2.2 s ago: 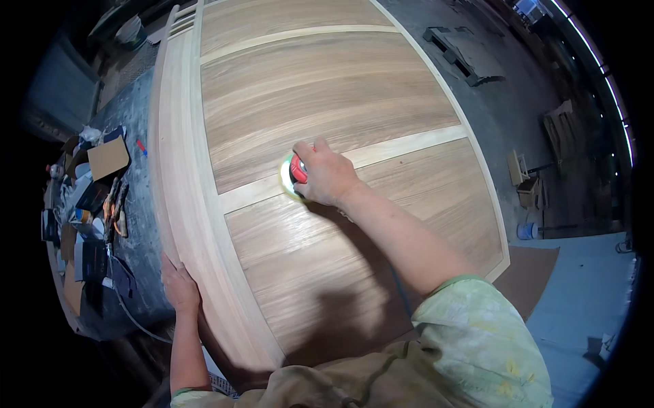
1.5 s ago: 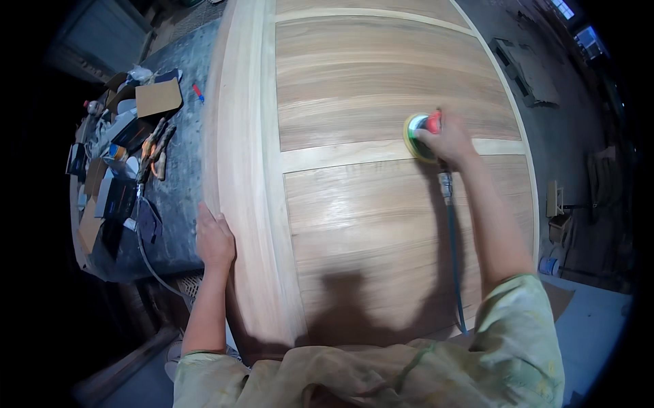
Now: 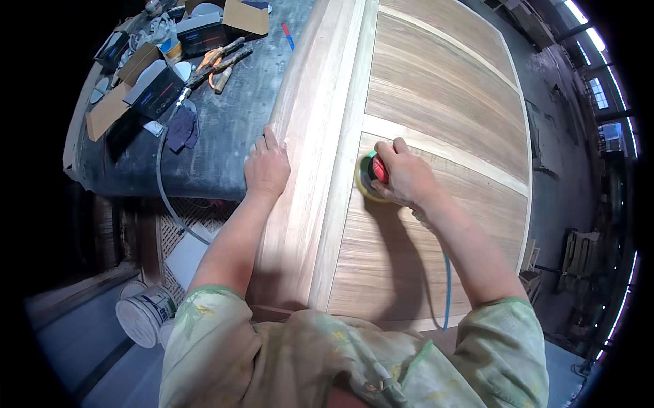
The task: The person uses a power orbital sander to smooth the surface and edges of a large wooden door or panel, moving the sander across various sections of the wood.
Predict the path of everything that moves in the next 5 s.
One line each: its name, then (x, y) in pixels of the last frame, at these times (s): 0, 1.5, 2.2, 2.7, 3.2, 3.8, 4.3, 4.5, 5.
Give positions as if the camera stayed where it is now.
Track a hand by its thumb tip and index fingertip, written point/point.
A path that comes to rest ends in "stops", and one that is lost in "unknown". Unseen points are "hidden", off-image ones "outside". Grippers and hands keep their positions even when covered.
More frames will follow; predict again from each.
red and green pneumatic orbital sander: (378, 173) (363, 260) (357, 312) (357, 274) (404, 196) (441, 177) (395, 167) (376, 186) (376, 230)
left hand: (283, 146)/(264, 127) (275, 176)/(266, 149) (273, 183)/(265, 157) (272, 180)/(264, 154) (277, 147)/(264, 123) stops
right hand: (379, 184)/(380, 156) (370, 272)/(363, 250) (359, 323)/(353, 306) (361, 286)/(366, 261) (399, 206)/(415, 180) (438, 177)/(455, 162) (392, 176)/(406, 152) (377, 199)/(387, 170) (376, 244)/(380, 216)

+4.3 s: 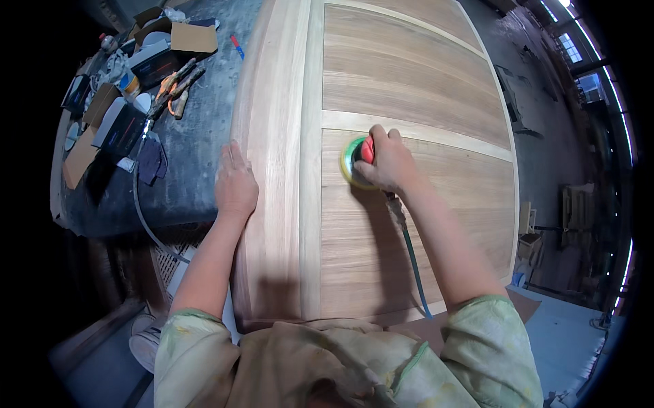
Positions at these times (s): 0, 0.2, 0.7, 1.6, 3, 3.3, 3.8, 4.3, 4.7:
red and green pneumatic orbital sander: (363, 158) (347, 181) (354, 225) (385, 263) (344, 156) (449, 183) (451, 198) (410, 210) (325, 242)
left hand: (245, 162)/(231, 143) (245, 165)/(229, 146) (246, 162)/(230, 142) (247, 154)/(232, 134) (358, 151)/(328, 132) (463, 196)/(450, 169) (462, 206)/(450, 180) (419, 212)/(399, 191) (334, 241)/(300, 232)
right hand: (362, 168)/(372, 140) (350, 194)/(355, 162) (358, 239)/(356, 210) (380, 272)/(399, 245) (471, 212)/(480, 199) (477, 212)/(486, 199) (474, 209)/(483, 196) (470, 208)/(480, 194) (468, 208)/(477, 193)

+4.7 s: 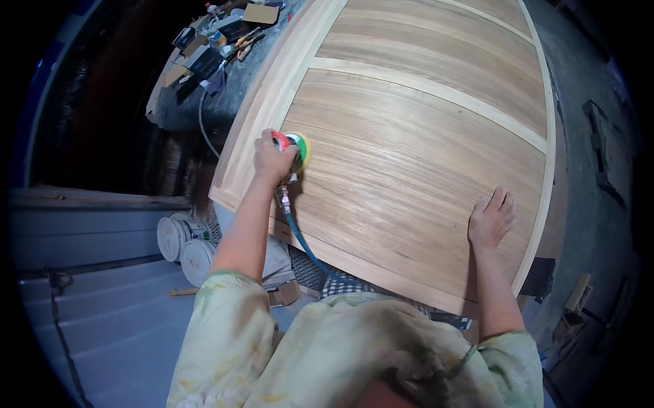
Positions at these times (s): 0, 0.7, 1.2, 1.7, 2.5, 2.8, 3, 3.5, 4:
red and green pneumatic orbital sander: (289, 149) (329, 204) (332, 204) (315, 149) (405, 107) (525, 165) (475, 139) (502, 160) (522, 149)
left hand: (294, 148)/(273, 134) (331, 212)/(309, 184) (337, 212)/(318, 186) (318, 147)/(299, 131) (412, 111)/(400, 84) (531, 181)/(531, 156) (477, 148)/(477, 119) (499, 170)/(508, 145) (524, 156)/(525, 130)
right hand: (482, 202)/(500, 189) (487, 194)/(503, 181) (486, 201)/(501, 187) (521, 226)/(541, 222) (514, 239)/(536, 230) stops

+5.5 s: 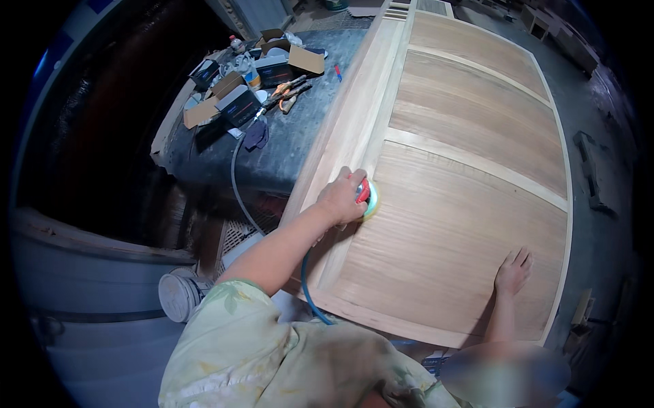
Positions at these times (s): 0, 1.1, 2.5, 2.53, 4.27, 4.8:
red and green pneumatic orbital sander: (361, 196) (294, 216) (326, 139) (329, 129) (364, 56) (365, 60)
left hand: (361, 207)/(359, 180) (295, 223)/(304, 210) (323, 143)/(337, 133) (329, 133)/(341, 123) (366, 59)/(371, 52) (365, 57)/(375, 51)
right hand: (511, 255)/(524, 249) (461, 277)/(479, 272) (464, 303)/(480, 302) (462, 311)/(478, 313) (249, 267)/(245, 274) (268, 242)/(268, 248)

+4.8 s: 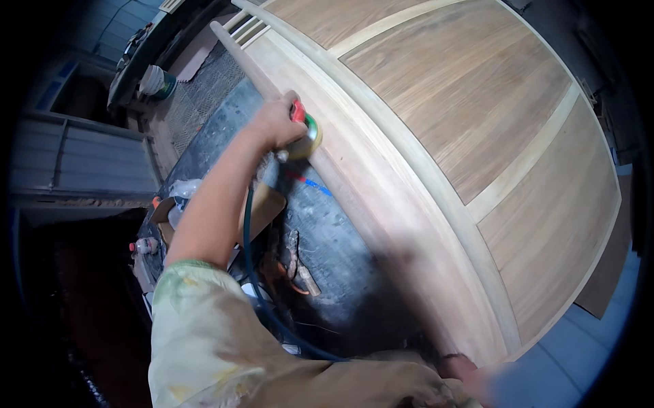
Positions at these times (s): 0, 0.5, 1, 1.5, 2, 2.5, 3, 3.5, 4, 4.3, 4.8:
red and green pneumatic orbital sander: (299, 128) (332, 170) (297, 141) (311, 169) (319, 156) (301, 127) (320, 158) (342, 217) (356, 202) (415, 286) (412, 281)
left hand: (300, 126)/(294, 102) (334, 170)/(332, 138) (299, 139)/(289, 112) (312, 170)/(303, 136) (320, 159)/(303, 131) (310, 125)/(301, 108) (324, 164)/(298, 144) (346, 225)/(322, 202) (360, 203)/(346, 173) (423, 290)/(424, 261) (415, 296)/(425, 263)
right hand: (436, 376)/(437, 375) (478, 277)/(488, 256) (474, 275)/(483, 253) (474, 276)/(483, 254) (473, 277)/(483, 255) (476, 279)/(485, 260) (475, 275)/(485, 253) (472, 271)/(482, 248) (472, 266)/(483, 243) (472, 269)/(483, 247) (475, 272)/(486, 249)

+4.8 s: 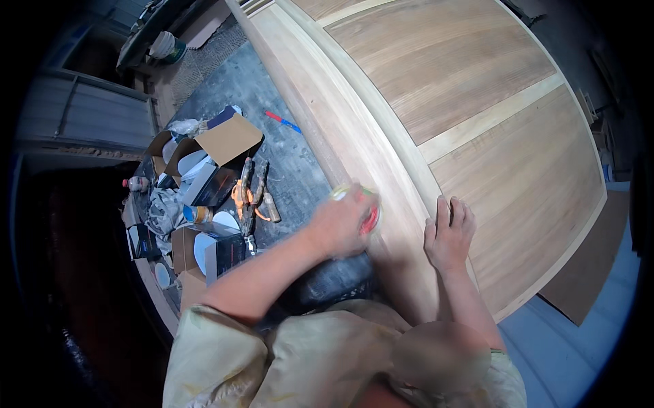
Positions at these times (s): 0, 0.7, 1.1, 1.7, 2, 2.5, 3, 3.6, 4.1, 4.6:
red and green pneumatic orbital sander: (360, 214) (369, 231) (385, 267) (396, 299) (378, 258) (369, 248) (402, 313) (397, 330) (397, 364) (429, 344)
left hand: (363, 231)/(374, 198) (377, 235)/(371, 210) (386, 275)/(388, 247) (394, 311)/(395, 286) (384, 261)/(377, 235) (371, 251)/(368, 221) (407, 323)/(409, 297) (398, 336)/(385, 325) (404, 373)/(405, 357) (438, 345)/(432, 331)
right hand: (431, 223)/(441, 199) (447, 249)/(460, 222) (450, 253)/(464, 227) (448, 249)/(463, 223) (448, 246)/(462, 221) (450, 246)/(464, 222) (448, 241)/(462, 216) (447, 246)/(458, 218) (450, 241)/(462, 212) (454, 359)/(446, 325)

